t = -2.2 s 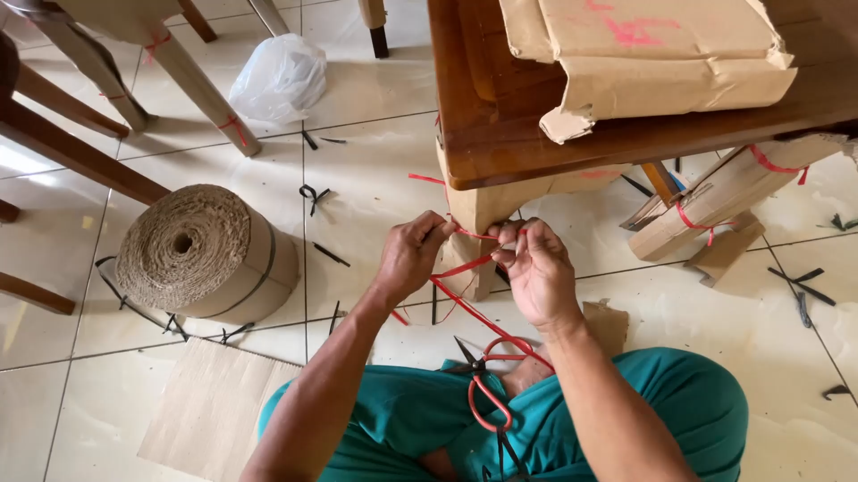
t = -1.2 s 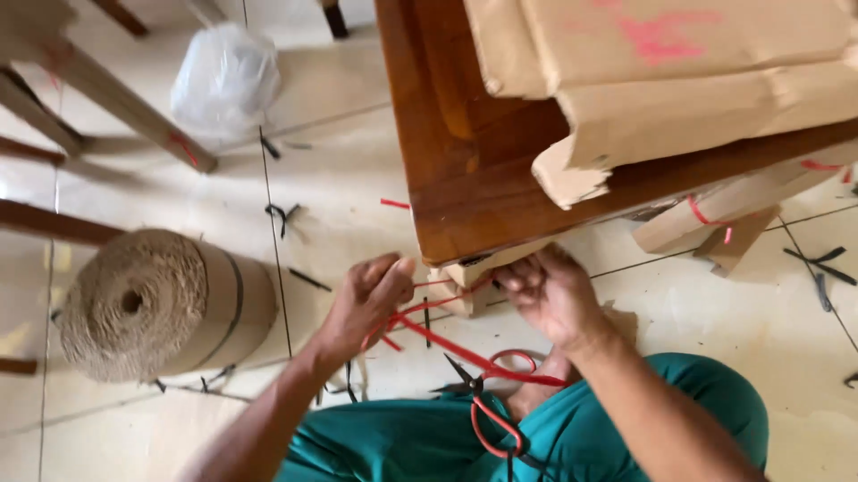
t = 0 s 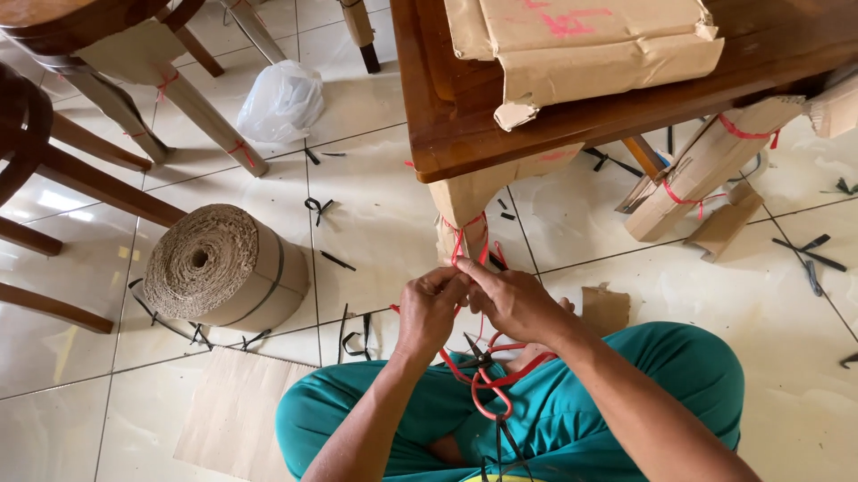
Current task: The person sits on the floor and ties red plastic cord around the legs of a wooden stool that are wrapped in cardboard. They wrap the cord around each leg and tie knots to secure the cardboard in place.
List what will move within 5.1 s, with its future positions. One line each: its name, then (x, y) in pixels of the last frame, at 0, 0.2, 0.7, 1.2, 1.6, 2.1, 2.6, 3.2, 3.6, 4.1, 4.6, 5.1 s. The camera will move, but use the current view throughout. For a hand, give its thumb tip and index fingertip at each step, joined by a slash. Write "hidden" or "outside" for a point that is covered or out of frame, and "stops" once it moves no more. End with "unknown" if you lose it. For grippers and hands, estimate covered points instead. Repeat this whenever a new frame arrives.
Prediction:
red-handled scissors: (487, 368) (487, 368) (487, 368) (487, 368) (487, 368) (487, 368) (486, 366) (504, 365) (525, 317) (569, 335) (562, 341) (592, 334)
red plastic cord: (463, 261) (455, 257) (449, 250) (452, 250) (433, 262) (413, 292) (413, 292) (428, 318) (445, 320) (474, 295) (490, 279) (482, 311)
left hand: (471, 276)/(481, 275) (448, 271)/(459, 265) (442, 260)/(433, 244) (417, 252)/(420, 255) (414, 240)/(395, 262) (384, 313)/(385, 314) (404, 314)/(407, 314) (490, 364)/(493, 357) (531, 373)/(542, 381) (431, 308)/(420, 298) (473, 243)/(489, 237) (424, 246)/(456, 256)
right hand: (487, 294)/(454, 260) (489, 276)/(455, 249) (449, 256)/(442, 255) (518, 204)/(510, 216) (514, 187)/(512, 196) (517, 305)/(513, 307) (483, 358)/(482, 341) (529, 371)/(507, 328) (527, 374)/(537, 308) (557, 357)/(550, 344) (568, 385)/(534, 329) (605, 360)/(573, 315)

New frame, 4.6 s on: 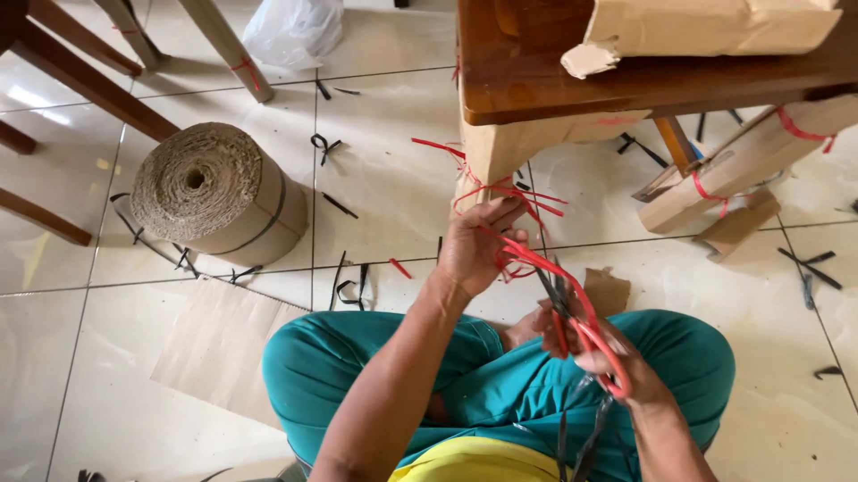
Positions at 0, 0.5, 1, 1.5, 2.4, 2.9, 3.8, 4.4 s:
red-handled scissors: (568, 319) (600, 313) (541, 286) (513, 244) (595, 394) (663, 347) (596, 278) (581, 321)
red plastic cord: (509, 246) (494, 278) (485, 277) (483, 271) (555, 285) (440, 305) (551, 315) (537, 267)
left hand: (499, 206)/(515, 202) (447, 201)/(479, 217) (461, 216)/(475, 228) (465, 222)/(476, 232) (551, 250)/(583, 267) (329, 239)/(340, 248) (548, 331)/(534, 271) (523, 241)/(510, 249)
right hand: (577, 362)/(546, 303) (612, 342)/(584, 294) (535, 326)/(531, 279) (508, 265)/(500, 241) (581, 433)/(582, 381) (640, 377)/(649, 322) (601, 301)/(609, 253) (539, 344)/(549, 315)

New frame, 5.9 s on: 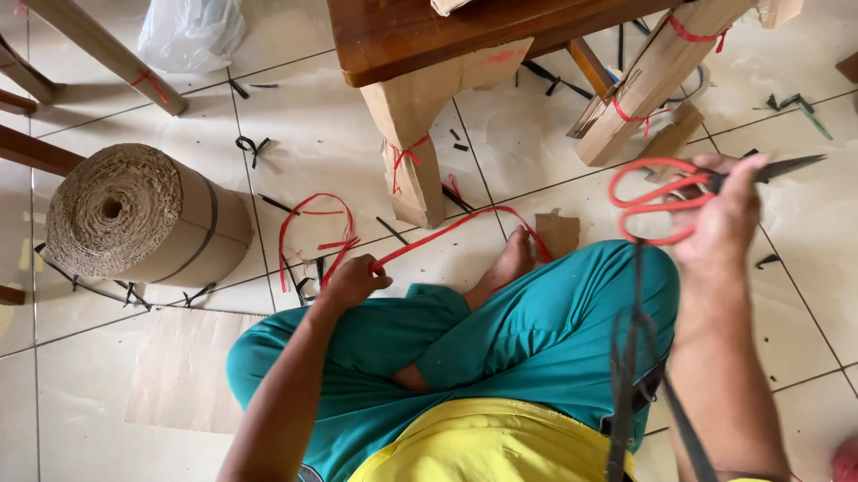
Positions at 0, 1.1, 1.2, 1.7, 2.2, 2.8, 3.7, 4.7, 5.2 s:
red plastic cord: (402, 252) (518, 265) (483, 274) (512, 211) (511, 195) (496, 198) (494, 197) (499, 211) (477, 215)
left hand: (390, 281)/(381, 277) (512, 277)/(503, 295) (498, 276)/(500, 280) (450, 180)/(444, 166) (472, 157)/(447, 147) (436, 196)/(425, 183) (439, 177)/(418, 170) (440, 179)/(422, 160) (441, 183)/(423, 161)
right hand: (767, 159)/(702, 164) (517, 287)/(517, 222) (479, 281)/(488, 277) (441, 209)/(439, 167) (428, 209)/(423, 157) (417, 195)/(420, 149) (426, 174)/(418, 168) (418, 225)/(427, 167) (410, 225)/(416, 193)

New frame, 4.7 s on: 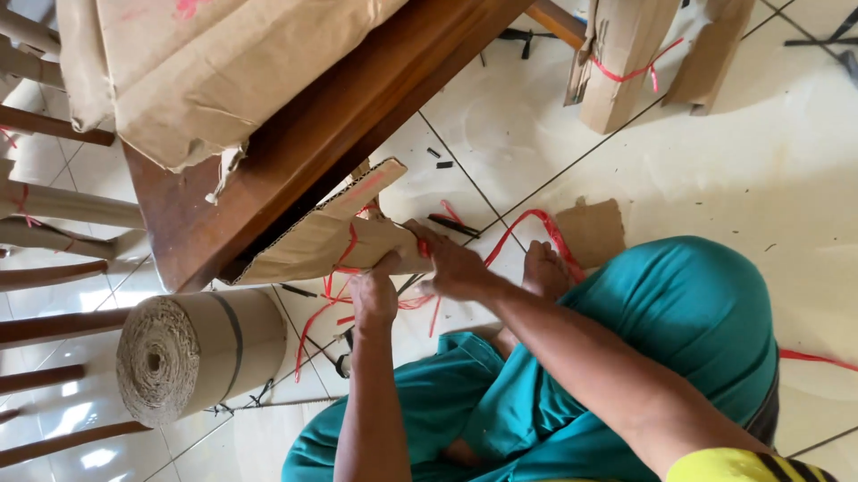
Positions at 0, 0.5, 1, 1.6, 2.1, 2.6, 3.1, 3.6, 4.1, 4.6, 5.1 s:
red plastic cord: (499, 246) (479, 254) (466, 234) (499, 251) (462, 222) (475, 217) (481, 255) (513, 231) (535, 142) (531, 208) (536, 219)
left hand: (412, 245)/(390, 227) (414, 251)/(391, 228) (391, 271)/(357, 219) (440, 257)/(428, 243) (439, 262)/(410, 240) (432, 269)/(410, 244) (452, 289)/(441, 272) (447, 292)/(450, 298) (375, 259)/(381, 252) (402, 247)/(402, 244) (413, 258)/(416, 261)
right hand: (414, 294)/(405, 223) (417, 280)/(411, 245) (470, 196)/(473, 203) (441, 253)/(422, 234) (484, 176)/(491, 178) (495, 207)/(483, 190) (509, 241)/(491, 230) (435, 298)/(412, 252) (509, 167)/(506, 172) (421, 221)/(435, 239) (436, 236)/(438, 247)

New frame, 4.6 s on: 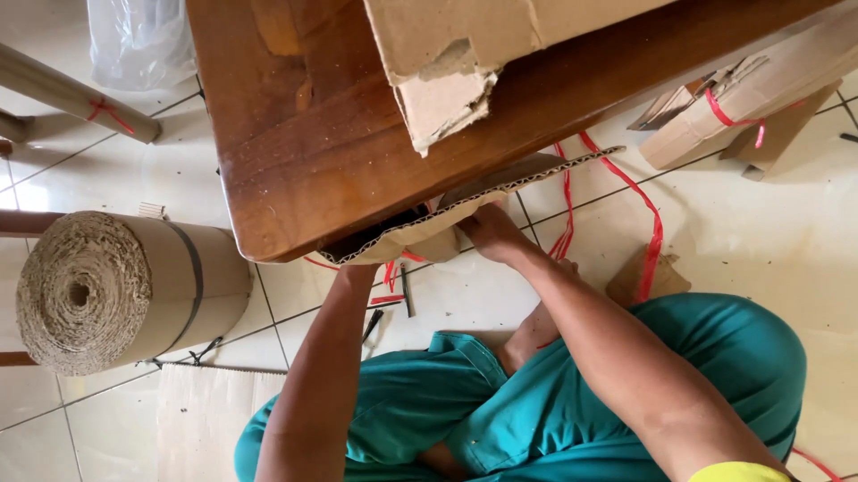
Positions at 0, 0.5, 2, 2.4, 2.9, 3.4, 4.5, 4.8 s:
red plastic cord: (566, 228) (558, 237) (483, 245) (480, 261) (480, 237) (460, 272) (454, 280) (449, 276)
left hand: (407, 228)/(406, 225) (412, 242)/(413, 246) (447, 266)/(444, 281) (427, 277)/(451, 291) (464, 291)/(465, 296) (434, 283)/(442, 284) (440, 284)/(426, 273) (447, 284)/(426, 270)
right hand: (452, 210)/(464, 235) (457, 229)/(454, 241) (451, 319)/(450, 313) (463, 327)/(453, 320) (444, 294)/(441, 283) (457, 287)/(454, 289) (467, 287)/(453, 278) (434, 280)/(439, 277)

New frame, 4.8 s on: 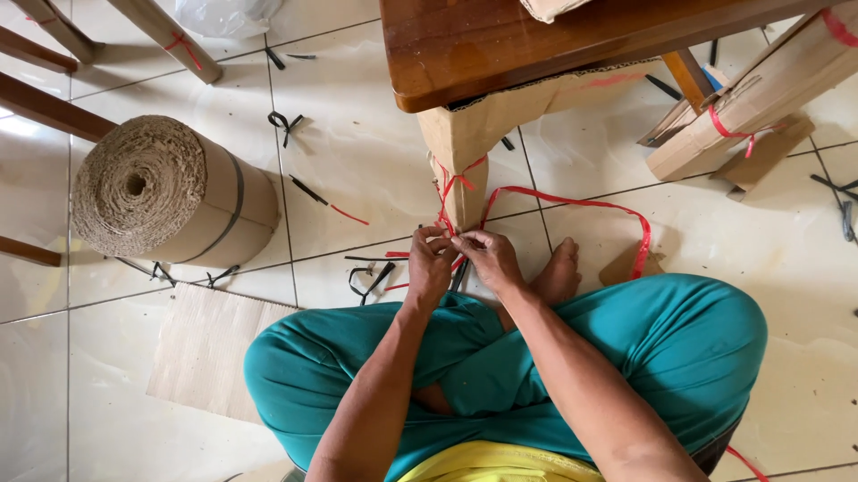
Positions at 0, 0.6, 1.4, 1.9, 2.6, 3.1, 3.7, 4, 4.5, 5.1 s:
red plastic cord: (463, 236) (459, 235) (464, 234) (476, 231) (488, 243) (468, 272) (475, 246) (472, 245) (467, 246) (465, 245)
left hand: (461, 240)/(443, 228) (464, 247)/(448, 230) (455, 232)/(441, 251) (444, 202)/(440, 213) (448, 202)/(449, 207) (430, 199)/(424, 222) (463, 257)/(471, 248) (461, 247)/(470, 252) (446, 237)/(452, 234) (446, 236)/(451, 249)
right hand: (449, 237)/(452, 238) (466, 237)/(460, 236) (465, 245)/(469, 255) (466, 240)/(481, 265) (465, 250)/(458, 278) (480, 260)/(474, 272) (481, 255)/(477, 259) (479, 271)/(469, 269) (475, 280)/(462, 280) (470, 265)/(465, 271)

